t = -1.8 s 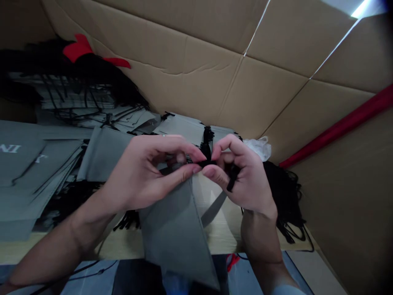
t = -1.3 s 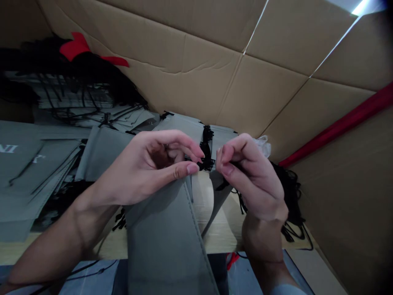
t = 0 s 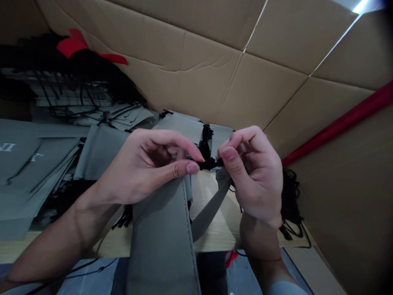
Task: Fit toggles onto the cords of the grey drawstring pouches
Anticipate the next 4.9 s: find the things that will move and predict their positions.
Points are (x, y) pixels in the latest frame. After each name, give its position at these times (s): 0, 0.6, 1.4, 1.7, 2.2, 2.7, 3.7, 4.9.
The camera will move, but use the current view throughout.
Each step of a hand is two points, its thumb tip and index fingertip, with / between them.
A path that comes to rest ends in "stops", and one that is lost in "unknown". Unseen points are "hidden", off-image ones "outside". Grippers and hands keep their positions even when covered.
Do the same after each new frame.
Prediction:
grey drawstring pouch: (163, 234) (184, 234) (144, 245) (149, 244) (160, 244) (155, 248) (155, 256) (185, 143)
grey drawstring pouch: (210, 209) (216, 206) (220, 228) (231, 228) (211, 207) (206, 219) (223, 243) (217, 186)
left hand: (204, 167)/(202, 162) (211, 182)/(204, 165) (202, 198)/(175, 215) (198, 186)/(177, 203) (199, 179)/(183, 198) (197, 188)/(171, 204) (200, 187)/(174, 212) (167, 135)/(164, 125)
right hand: (219, 146)/(229, 153) (196, 184)/(203, 174) (196, 207)/(204, 185) (201, 184)/(202, 181) (205, 166)/(212, 169) (203, 169)/(211, 174) (218, 154)/(221, 181) (225, 136)/(226, 153)

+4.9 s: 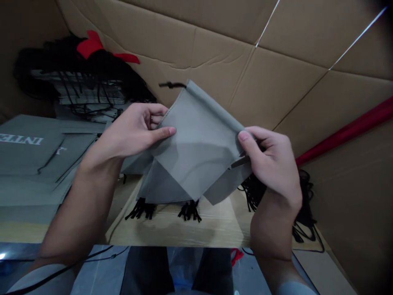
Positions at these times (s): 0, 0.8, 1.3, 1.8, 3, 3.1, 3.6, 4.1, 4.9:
grey drawstring pouch: (195, 139) (169, 180) (170, 180) (168, 179) hidden hidden hidden hidden hidden
grey drawstring pouch: (228, 182) (211, 209) (215, 207) (227, 211) stops
stack of grey pouches: (166, 187) (166, 187) (166, 187) (166, 187) (175, 183) stops
left hand: (178, 131)/(175, 122) (179, 164)/(178, 157) (181, 162)/(180, 155) (183, 161)/(182, 154) (191, 172)/(188, 164) (189, 171)/(187, 162) (190, 169)/(187, 165) (187, 166)/(184, 161) (189, 171)/(185, 167)
right hand: (237, 133)/(237, 150) (189, 186)/(188, 191) (190, 186)/(192, 191) (195, 184)/(194, 187) (195, 169)/(197, 168) (195, 171)/(195, 172) (194, 176)/(190, 176) (196, 177)/(192, 176) (201, 184)/(191, 185)

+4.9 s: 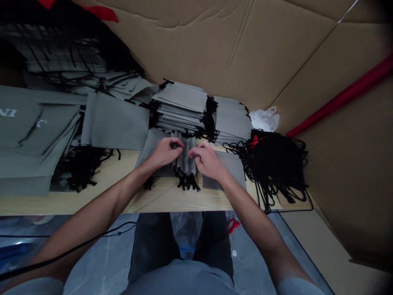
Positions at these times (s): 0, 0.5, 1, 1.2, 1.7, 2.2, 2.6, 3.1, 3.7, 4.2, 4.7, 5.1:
left hand: (185, 147)/(181, 145) (185, 147)/(181, 144) (183, 143)/(179, 139) (185, 144)/(182, 140) (185, 145)/(181, 142) (188, 146)/(183, 144) (184, 144)/(179, 141) (184, 142)/(180, 136) (183, 142)/(179, 139) (186, 144)/(181, 141) (186, 145)/(182, 139) (184, 145)/(180, 142)
right hand: (199, 158)/(188, 159) (198, 160)/(182, 153) (199, 161)/(184, 154) (197, 162)/(184, 155) (196, 157)/(192, 153) (190, 153)/(192, 154) (195, 158)/(191, 156) (195, 148)/(196, 150) (191, 151)/(191, 151) (193, 159)/(189, 150) (194, 150)/(195, 149) (190, 150)/(190, 146)

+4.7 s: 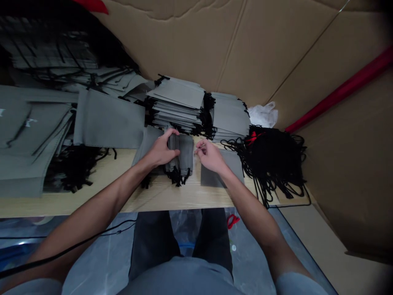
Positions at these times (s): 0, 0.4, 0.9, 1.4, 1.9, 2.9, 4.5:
stack of grey pouches: (166, 154) (166, 154) (166, 153) (166, 154) (167, 154) (172, 137) (170, 147)
left hand: (183, 143)/(179, 137) (181, 143)/(177, 140) (181, 143)/(177, 140) (182, 141)/(179, 139) (180, 126)/(176, 122) (167, 137)/(161, 126) (161, 143)/(155, 137)
right hand: (191, 147)/(192, 146) (188, 148)/(187, 144) (184, 147)/(183, 150) (181, 148)/(182, 151) (179, 142)/(179, 149) (191, 145)/(200, 130) unknown

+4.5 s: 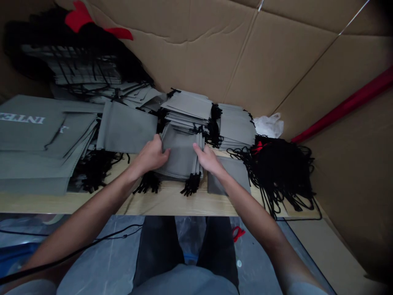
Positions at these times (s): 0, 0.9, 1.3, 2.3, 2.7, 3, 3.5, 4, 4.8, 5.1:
grey drawstring pouch: (227, 176) (227, 176) (227, 178) (239, 138) (215, 114) (212, 117) (212, 107) (212, 103) (215, 114) (221, 114)
stack of grey pouches: (179, 154) (168, 159) stops
grey drawstring pouch: (127, 128) (127, 128) (144, 111) (167, 139) (179, 155) (172, 153) (179, 154) (191, 152) (191, 138) (197, 149)
left hand: (171, 149)/(165, 144) (123, 128)/(97, 123) (138, 108)/(134, 115) unknown

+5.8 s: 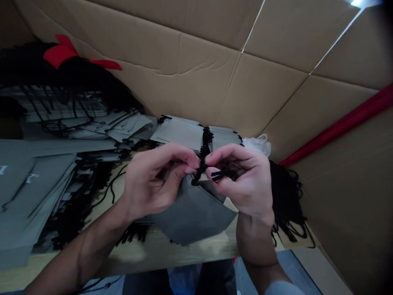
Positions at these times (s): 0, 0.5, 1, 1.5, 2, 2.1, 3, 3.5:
grey drawstring pouch: (215, 193) (219, 204) hidden hidden hidden hidden (206, 201) (210, 195)
grey drawstring pouch: (190, 213) (191, 202) (198, 214) (199, 210) (195, 204) (194, 199) (180, 205) (181, 200)
left hand: (191, 161)/(196, 167) (198, 182)/(205, 185) (193, 170)/(206, 169) (196, 172)/(201, 172) (204, 170)/(207, 157) (200, 168)/(203, 167) (187, 179)/(187, 196) (193, 173)/(200, 163)
right hand: (206, 174)/(206, 167) (214, 186)/(206, 174) (211, 170)/(210, 161) (206, 171)/(203, 168) (212, 168)/(214, 166) (209, 172)/(210, 164) (201, 185)/(206, 179) (202, 167)/(207, 159)

